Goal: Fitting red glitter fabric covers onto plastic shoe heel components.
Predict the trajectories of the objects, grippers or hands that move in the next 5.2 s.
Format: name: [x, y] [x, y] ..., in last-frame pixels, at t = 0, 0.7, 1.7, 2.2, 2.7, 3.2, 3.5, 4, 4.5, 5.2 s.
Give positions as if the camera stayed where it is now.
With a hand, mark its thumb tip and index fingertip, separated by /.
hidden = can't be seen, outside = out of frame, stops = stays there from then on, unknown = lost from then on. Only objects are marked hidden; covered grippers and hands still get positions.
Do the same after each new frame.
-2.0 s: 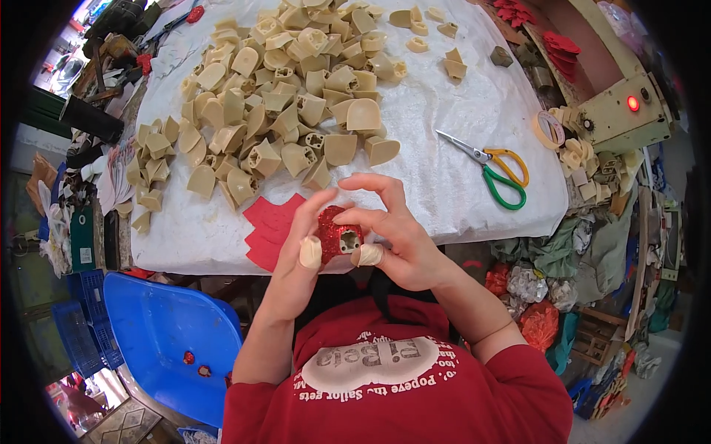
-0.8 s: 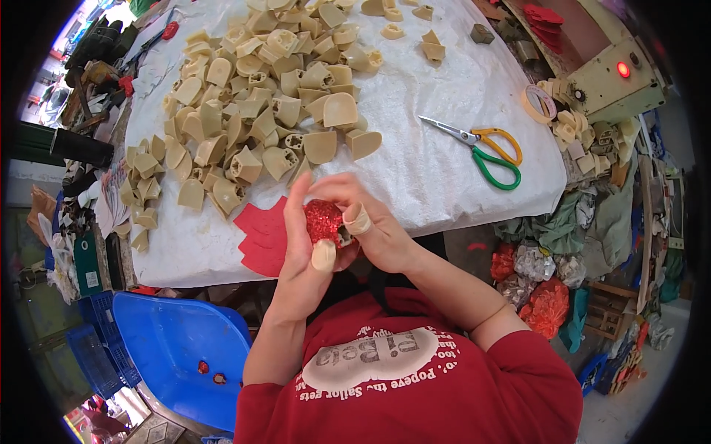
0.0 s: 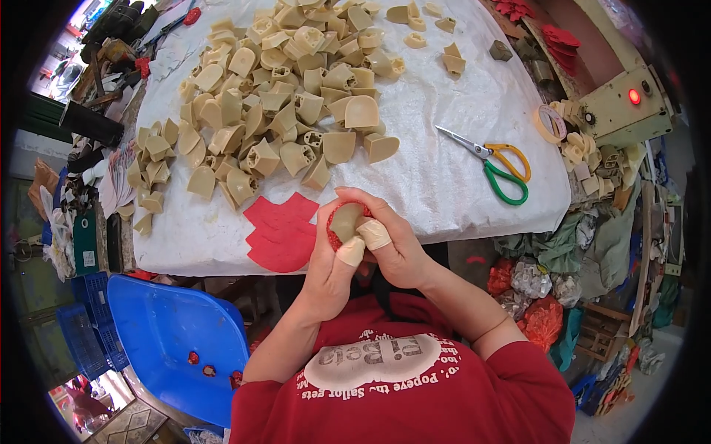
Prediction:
heel covered in red glitter fabric: [348, 223] [336, 213] [394, 242] [389, 229] [325, 237] [183, 323] [183, 341] [172, 335] stops
red glitter fabric cover: [282, 231] [282, 231] [282, 231] [282, 231] [282, 231] [282, 231] [282, 231] [279, 227] [368, 161] [315, 209]
left hand: [345, 235]/[351, 203] [350, 226]/[327, 196] [361, 238]/[375, 218] [351, 224]/[374, 209] [344, 237]/[344, 205] [264, 269]/[210, 254] [201, 331]/[185, 318] [217, 289]/[209, 273] [273, 248]/[269, 225] [307, 209]/[312, 183]
right hand: [361, 226]/[339, 188] [337, 235]/[352, 209] [365, 214]/[337, 231] [381, 203]/[343, 212] [355, 230]/[332, 212] [341, 216]/[327, 199] [320, 243]/[308, 227] [303, 253]/[299, 244] [376, 186]/[373, 171] [396, 155]/[393, 137]

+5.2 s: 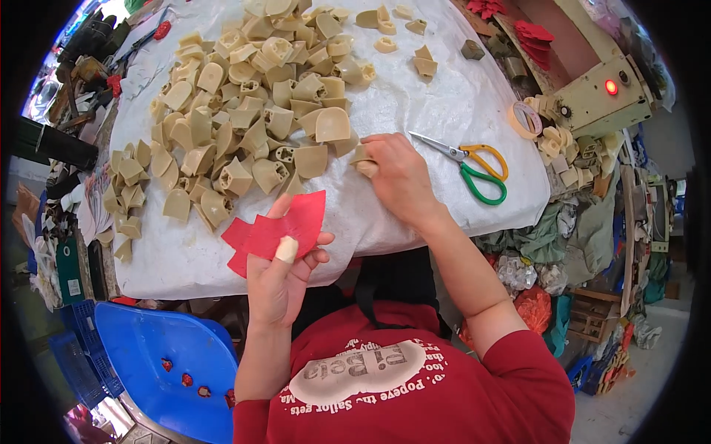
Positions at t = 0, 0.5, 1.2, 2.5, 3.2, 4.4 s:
beige plastic heel: [363, 157] [335, 251] [321, 262] [337, 238] [338, 236] [305, 246]
red glitter fabric cover: [291, 226] [297, 225] [287, 243] [324, 228] [322, 243] [309, 241]
left hand: [283, 229]/[286, 199] [281, 234]/[297, 207] [275, 265]/[310, 220] [326, 253]/[317, 216] [332, 279]/[315, 228] [316, 255]/[302, 224]
right hand: [370, 164]/[366, 146] [338, 254]/[344, 222] [320, 265]/[325, 242] [348, 241]/[343, 236] [347, 236]/[339, 231] [332, 261]/[321, 240]

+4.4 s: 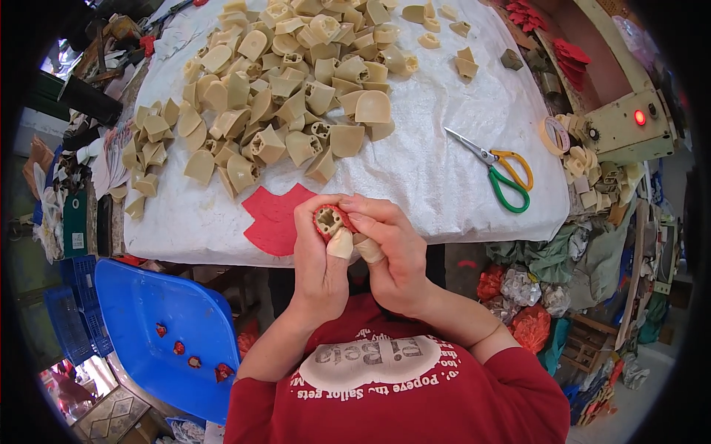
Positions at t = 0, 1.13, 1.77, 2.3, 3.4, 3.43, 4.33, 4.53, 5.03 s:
beige plastic heel: [332, 223] [346, 252] [369, 266] [320, 218] [357, 249] [361, 253] [357, 250] [353, 247] [250, 291]
red glitter fabric cover: [338, 218] [347, 246] [359, 267] [320, 215] [359, 238] [362, 242] [355, 234] [351, 242] [252, 291]
left hand: [342, 233]/[332, 200] [339, 242]/[351, 217] [380, 276]/[348, 189] [340, 223]/[290, 169] [340, 245]/[352, 217] [344, 248]/[355, 217] [316, 235]/[353, 215] [340, 251]/[357, 233] [280, 264]/[242, 247]
right hand: [357, 242]/[351, 218] [341, 268]/[325, 233] [345, 236]/[347, 243] [348, 240]/[348, 181] [384, 197]/[355, 184] [374, 203]/[345, 202] [375, 230]/[331, 223] [357, 252]/[337, 225] [348, 231]/[322, 195]

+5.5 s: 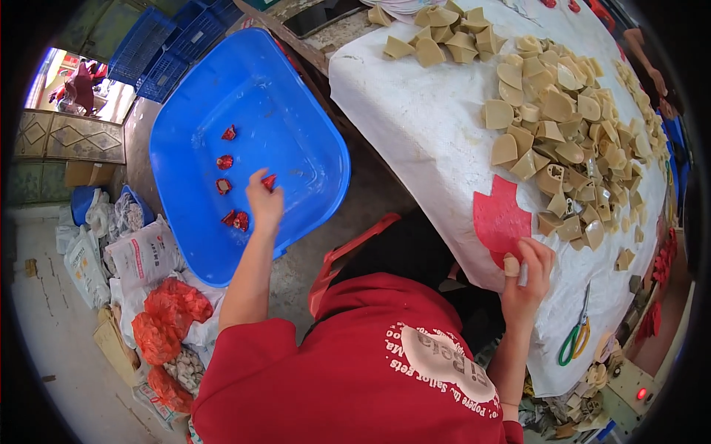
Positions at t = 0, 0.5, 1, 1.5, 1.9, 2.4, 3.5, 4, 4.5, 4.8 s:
beige plastic heel: [268, 183] [232, 202] stops
red glitter fabric cover: [268, 183] [232, 202] stops
red glitter fabric cover: [502, 220] [501, 213] [512, 219] [581, 276] [541, 226] [538, 226] [556, 250] [562, 262] [562, 269] [558, 274]
beige plastic heel: [594, 233] [594, 233] [594, 233] [594, 233] [594, 233] [579, 262] [574, 298] [567, 295] [563, 289] [558, 289]
left hand: [279, 186]/[266, 169] [419, 181]/[430, 165] [498, 225]/[513, 222] [476, 215]/[497, 213] [546, 233]/[548, 224] [542, 248]/[548, 218] [554, 250]/[559, 251] [556, 271]/[562, 264] [553, 269]/[560, 259] [541, 283]/[555, 265]
right hand: [509, 257]/[521, 244] [502, 256]/[509, 240] [497, 258]/[507, 248] [566, 289]/[582, 287] [559, 278]/[578, 261] [571, 266]/[586, 256] [550, 297]/[585, 294] [546, 290]/[579, 293] [550, 297]/[571, 287] [544, 295]/[559, 285]

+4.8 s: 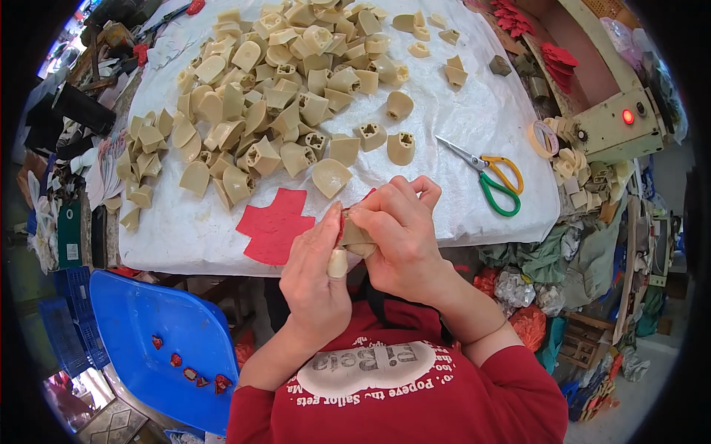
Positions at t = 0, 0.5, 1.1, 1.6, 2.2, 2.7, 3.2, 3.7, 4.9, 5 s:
red glitter fabric cover: [342, 220] [339, 234] [320, 218] [330, 240] [345, 223] [344, 242] [351, 245] [349, 255] [339, 231] [330, 232]
beige plastic heel: [355, 231] [354, 238] [308, 237] [327, 242] [325, 225] [357, 244] [358, 251] [360, 257] [343, 235] [335, 240]
left hand: [336, 247]/[334, 214] [340, 252]/[353, 224] [319, 247]/[310, 209] [346, 251]/[330, 221] [331, 239]/[326, 206] [339, 253]/[345, 204] [350, 260]/[356, 217] [376, 271]/[333, 196] [343, 245]/[344, 211] [335, 247]/[339, 214]
right hand: [370, 235]/[356, 223] [373, 238]/[360, 228] [352, 269]/[366, 223] [355, 243]/[349, 238] [342, 257]/[328, 225] [354, 266]/[342, 220] [370, 249]/[342, 233] [353, 240]/[342, 241] [360, 236]/[344, 198] [369, 227]/[352, 197]

